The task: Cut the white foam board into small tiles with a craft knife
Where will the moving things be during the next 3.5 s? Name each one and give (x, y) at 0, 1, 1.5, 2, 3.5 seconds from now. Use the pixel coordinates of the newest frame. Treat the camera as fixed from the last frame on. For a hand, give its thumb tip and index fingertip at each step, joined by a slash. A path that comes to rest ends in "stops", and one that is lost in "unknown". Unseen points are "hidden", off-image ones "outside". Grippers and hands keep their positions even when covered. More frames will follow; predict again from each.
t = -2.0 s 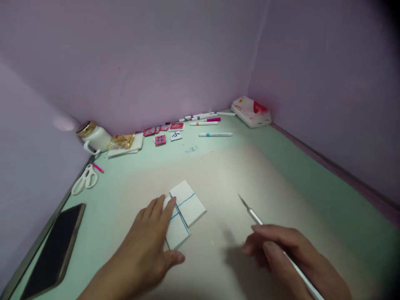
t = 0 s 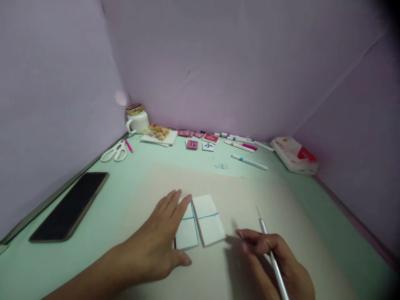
silver craft knife: hidden (239, 249) (240, 251) (246, 249) (257, 238)
white foam strip with blue line: (186, 223) (188, 225) (186, 225) (188, 224) (206, 251)
white foam strip with blue line: (208, 218) (208, 220) (207, 220) (209, 220) (215, 209)
left hand: (182, 255)/(187, 198) (182, 260)/(191, 202) (183, 254)/(190, 201) (180, 256)/(190, 202) (186, 254)/(205, 236)

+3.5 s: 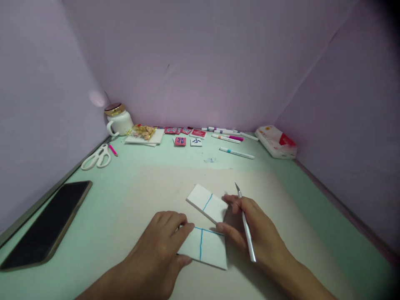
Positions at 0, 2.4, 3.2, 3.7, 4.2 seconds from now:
silver craft knife: (246, 225) (274, 253) hidden hidden hidden
white foam strip with blue line: (201, 246) (163, 213) stops
white foam strip with blue line: (208, 203) (217, 227) (220, 230) (212, 226) hidden
pink tile with blue character: (180, 142) (180, 142) (180, 142) (180, 142) (192, 183)
right hand: (222, 223)/(235, 220) (251, 239)/(252, 241) unknown

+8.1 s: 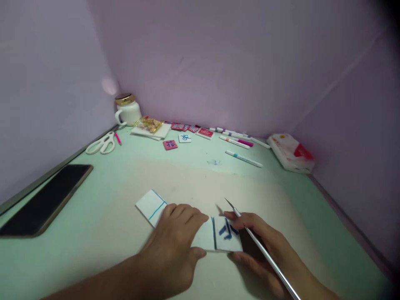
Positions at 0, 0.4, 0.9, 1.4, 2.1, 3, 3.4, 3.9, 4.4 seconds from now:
silver craft knife: (262, 249) (256, 243) (299, 224) (289, 224) (296, 233) (262, 249) (238, 250) (232, 247) (262, 248)
white foam strip with blue line: (211, 234) (210, 235) (211, 231) (203, 227) (209, 236) (207, 233) (194, 241) (191, 240) (220, 234)
white tile with dark blue character: (227, 233) (226, 233) (227, 231) (227, 231) (227, 231) (228, 233) (207, 233) (201, 232) (204, 229)
left hand: (194, 246)/(210, 224) (196, 250)/(209, 231) (197, 240)/(206, 219) (193, 238)/(202, 218) (200, 249)/(208, 228) (200, 242)/(201, 202) (179, 210)/(179, 189) (182, 215)/(183, 199) (196, 244)/(206, 220)
right hand: (237, 250)/(234, 227) (235, 246)/(228, 226) (270, 211)/(270, 209) (265, 220)/(272, 214) (259, 216)/(263, 214) (234, 249)/(238, 230) (212, 249)/(218, 235) (207, 252)/(212, 231) (235, 250)/(240, 229)

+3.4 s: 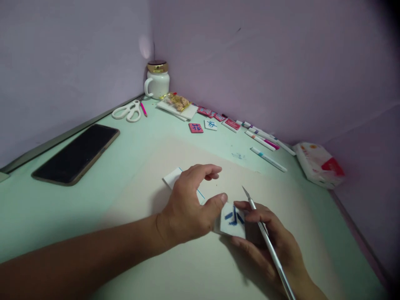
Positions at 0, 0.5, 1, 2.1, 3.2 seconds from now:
silver craft knife: (267, 241) (262, 237) (292, 245) (289, 249) (264, 231)
white foam strip with blue line: (219, 223) (216, 221) (247, 223) (243, 223) (218, 226)
white tile with dark blue character: (233, 219) (229, 217) (231, 215) (241, 216) (227, 218)
left hand: (221, 192)/(220, 172) (221, 197)/(223, 182) (219, 226)/(234, 207) (222, 194)/(230, 187) (208, 212)/(217, 215)
right hand: (236, 234)/(246, 223) (231, 235)/(241, 219) (261, 240)/(272, 224) (254, 238)/(263, 228) (241, 233)/(248, 225)

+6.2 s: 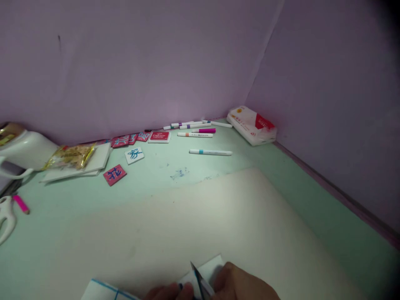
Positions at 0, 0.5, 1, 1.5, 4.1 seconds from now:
white tile with dark blue character: hidden hidden hidden (195, 299) (143, 177)

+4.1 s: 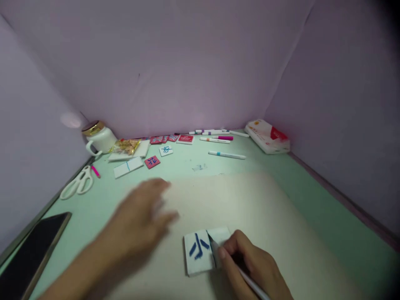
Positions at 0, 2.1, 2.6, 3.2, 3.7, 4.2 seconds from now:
silver craft knife: (241, 273) (240, 269) (246, 262) (247, 255) (248, 274) (246, 278)
white foam strip with blue line: (216, 247) (209, 252) (214, 251) (214, 252) (212, 253) (211, 253)
left hand: (170, 206)/(167, 184) (204, 235)/(198, 213) (208, 270)/(206, 249) (210, 267)/(206, 251) (208, 268)/(204, 254) (201, 271)/(203, 257)
right hand: (220, 249)/(228, 268) (215, 250)/(219, 262) (219, 242)/(222, 255) (229, 244)/(219, 245) (231, 243)/(239, 283) (224, 242)/(232, 281)

